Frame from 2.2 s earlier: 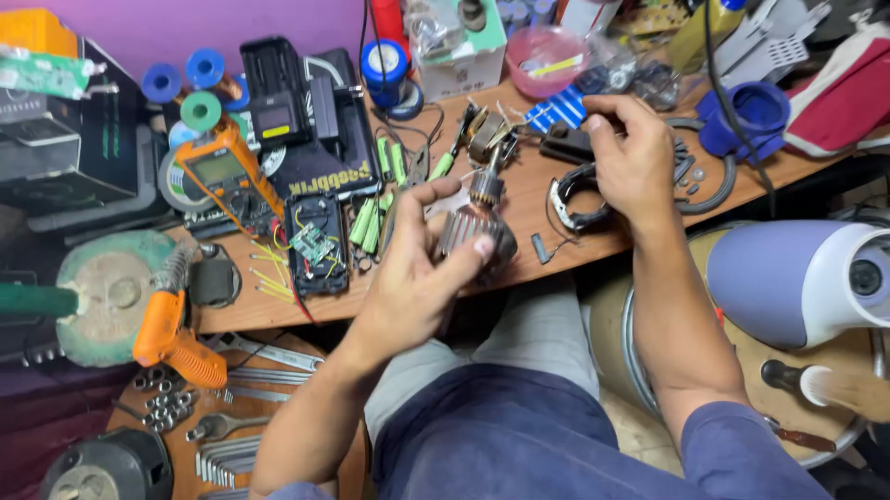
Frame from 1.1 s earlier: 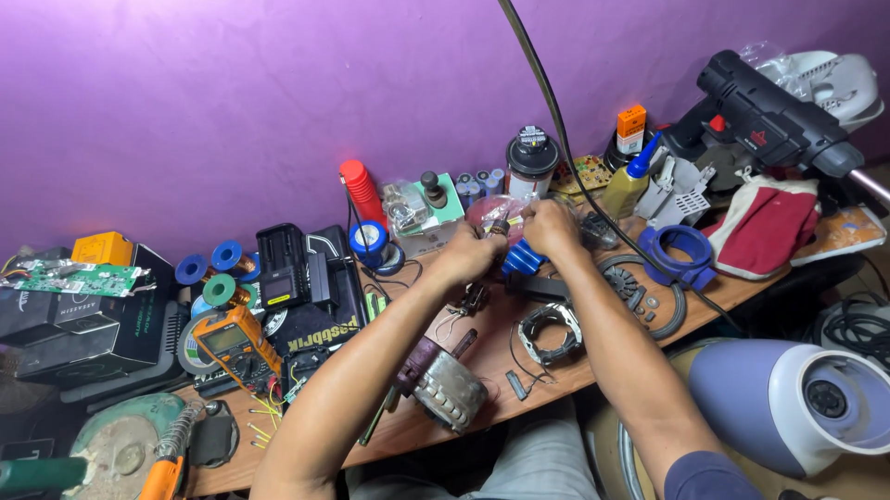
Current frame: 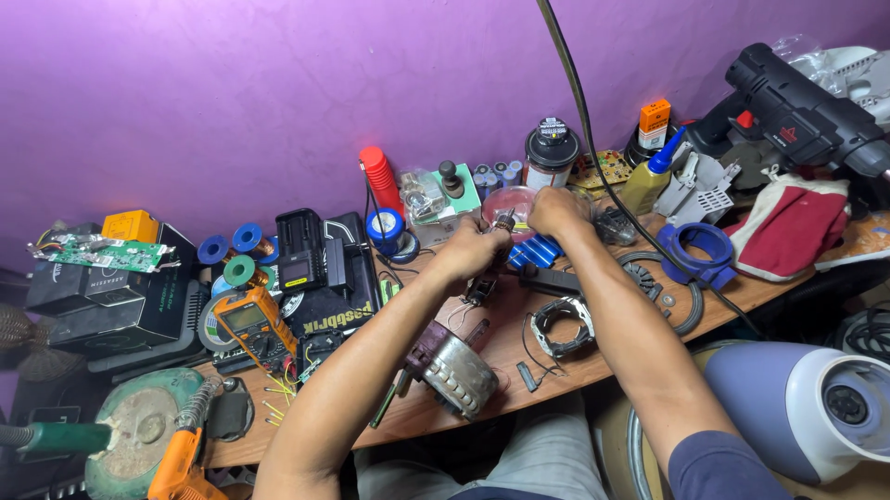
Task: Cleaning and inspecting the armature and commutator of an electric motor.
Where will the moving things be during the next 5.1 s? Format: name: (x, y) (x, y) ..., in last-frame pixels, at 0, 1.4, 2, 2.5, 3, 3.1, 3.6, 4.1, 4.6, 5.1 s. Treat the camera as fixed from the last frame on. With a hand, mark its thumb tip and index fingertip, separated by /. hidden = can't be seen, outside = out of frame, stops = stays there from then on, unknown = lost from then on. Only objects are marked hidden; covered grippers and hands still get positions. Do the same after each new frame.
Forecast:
motor armature with copper windings: (501, 229) (492, 241) (490, 248) (485, 253) (454, 366) (446, 419) outside outside outside outside
yellow cotton swab: hidden (507, 210) (509, 209) (537, 203) (545, 345) (518, 403) outside outside outside outside
left hand: (518, 237)/(495, 232) (510, 244)/(489, 238) (511, 249)/(487, 241) (499, 258)/(477, 244) (474, 386)/(443, 332) (458, 442)/(430, 379) outside/(407, 492) outside outside outside
right hand: (531, 217)/(534, 211) (526, 214)/(531, 211) (529, 214)/(524, 210) (546, 211)/(547, 206) (556, 349)/(563, 338) (535, 406)/(540, 396) outside outside outside outside

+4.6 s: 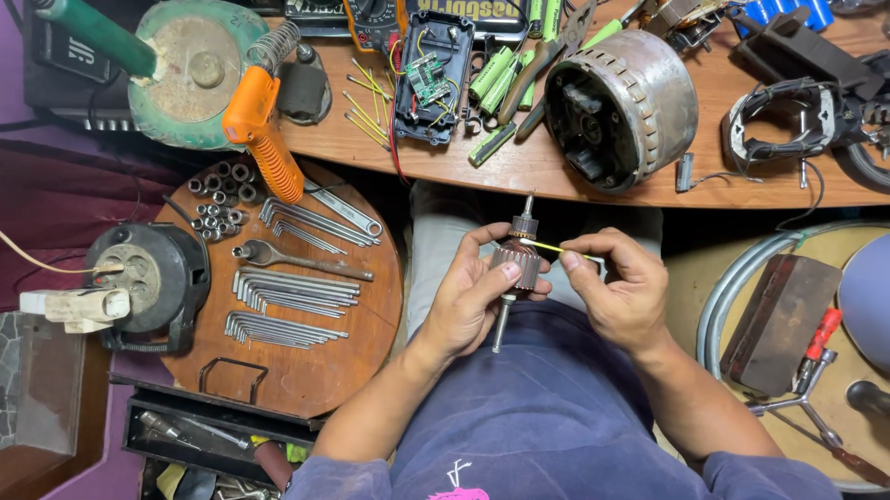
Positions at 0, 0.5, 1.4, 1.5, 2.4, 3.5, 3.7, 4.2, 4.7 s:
motor armature with copper windings: (516, 265) (511, 274) (513, 267) (513, 268) (515, 272) (517, 271) (520, 269) (534, 273) (533, 273)
left hand: (514, 269)/(506, 232) (526, 286)/(493, 239) (516, 267)/(502, 237) (516, 269)/(503, 238) (535, 288)/(520, 236) (529, 282)/(508, 241) (525, 272)/(507, 236) (530, 279)/(517, 232) (529, 279)/(524, 235)

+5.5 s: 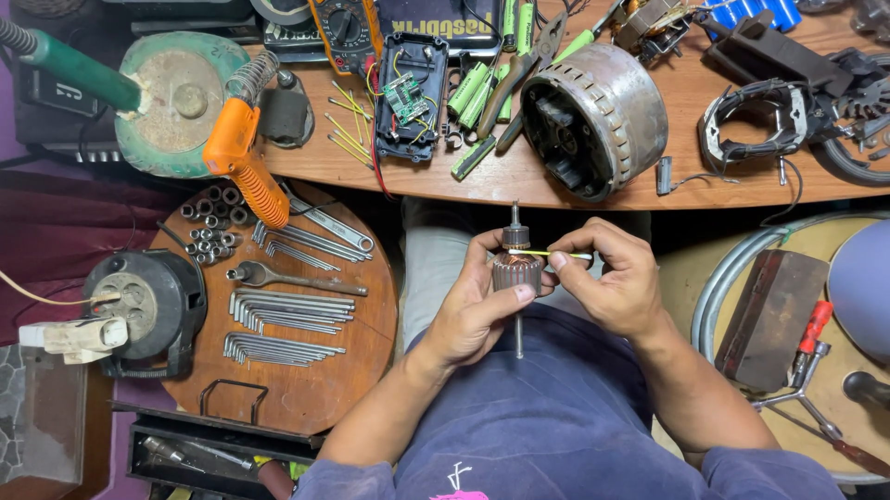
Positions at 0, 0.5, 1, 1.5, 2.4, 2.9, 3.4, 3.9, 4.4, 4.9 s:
motor armature with copper windings: (516, 276) (511, 275) (520, 270) (517, 267) (530, 264) stops
yellow cotton swab: (549, 253) (563, 251) (565, 242) (604, 235) (567, 237) (565, 233) (576, 233) (589, 232) (580, 237) (563, 238)
left hand: (530, 293)/(515, 236) (522, 284)/(515, 237) (523, 284)/(520, 231) (522, 285)/(515, 231) (536, 280)/(525, 229) (526, 271)/(523, 224) (523, 273)/(525, 230) (526, 278)/(527, 227) (529, 279)/(524, 220) (544, 282)/(525, 225)
right hand: (552, 251)/(553, 255) (565, 249)/(565, 251) (584, 243)/(571, 248) (594, 254)/(593, 238) (558, 237)/(564, 233) (560, 230)/(567, 227) (572, 232)/(579, 232) (583, 231)/(590, 230) (568, 235)/(579, 234) (558, 237)/(564, 235)

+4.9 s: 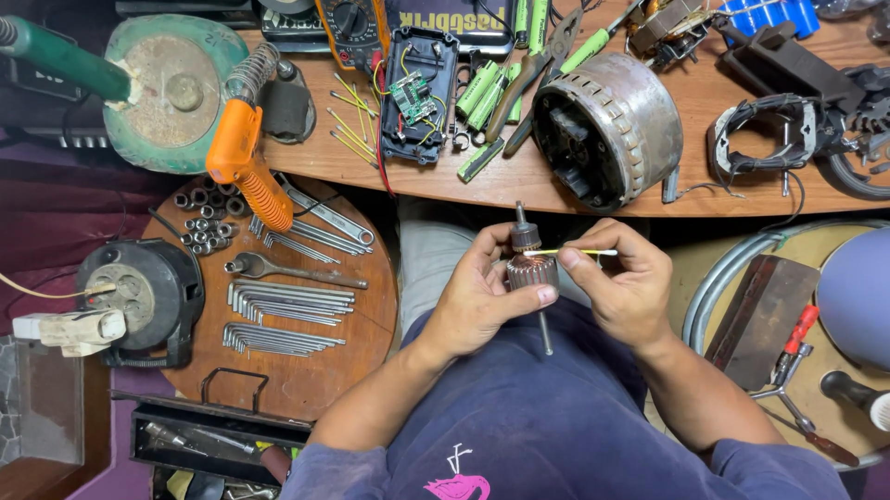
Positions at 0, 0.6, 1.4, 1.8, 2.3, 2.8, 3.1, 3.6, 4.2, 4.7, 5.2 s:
yellow cotton swab: (570, 251) (565, 250) (581, 249) (584, 247) (587, 253) (585, 253) (589, 244) (590, 240) (566, 244) stops
left hand: (550, 295)/(530, 234) (540, 284)/(534, 235) (534, 292)/(526, 235) (539, 296)/(523, 240) (545, 301)/(520, 245) (521, 292)/(532, 237) (531, 293)/(532, 235) (538, 283)/(521, 224) (541, 287)/(527, 227) stops
right hand: (565, 250)/(572, 248) (559, 247)/(564, 249) (575, 244)/(580, 248) (580, 242)/(584, 245) (582, 247)/(588, 250) (580, 250)/(586, 253) (584, 239)/(586, 243) (586, 238)/(590, 241) (559, 242)/(564, 244) stops

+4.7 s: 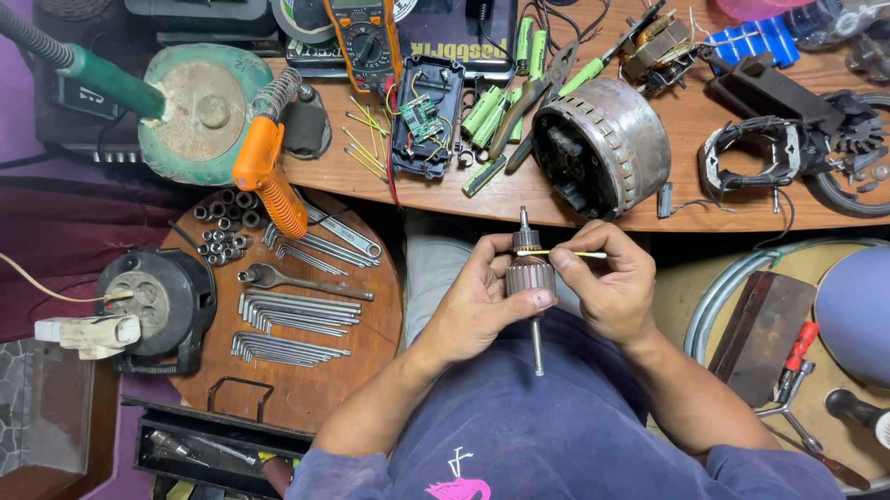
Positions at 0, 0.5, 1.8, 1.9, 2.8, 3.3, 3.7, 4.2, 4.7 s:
yellow cotton swab: (562, 253) (561, 256) (565, 257) (563, 257) (584, 253) (572, 255) (589, 254) stops
right hand: (557, 251)/(564, 251) (554, 254)/(560, 255) (559, 254)/(565, 257) (558, 252)/(566, 257) (578, 246)/(585, 251) (566, 254)/(573, 256) (586, 248)/(589, 252) (580, 245)/(584, 248) (577, 249)/(582, 252)

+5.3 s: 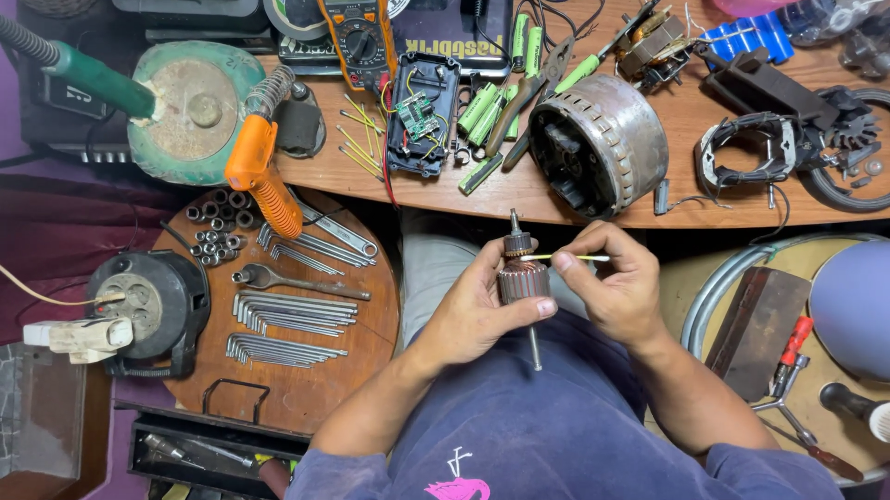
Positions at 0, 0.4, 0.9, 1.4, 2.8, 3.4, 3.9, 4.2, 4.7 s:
yellow cotton swab: (565, 257) (561, 258) (571, 256) (588, 252) (564, 264) (581, 260) (594, 263) (578, 267) (569, 253)
right hand: (559, 253)/(562, 254) (553, 257)/(560, 258) (564, 251)/(569, 254) (582, 246)/(588, 250) (555, 261)/(562, 266) (573, 253)/(580, 260) (582, 256)/(592, 266) (564, 260)/(575, 268) (586, 247)/(582, 266)

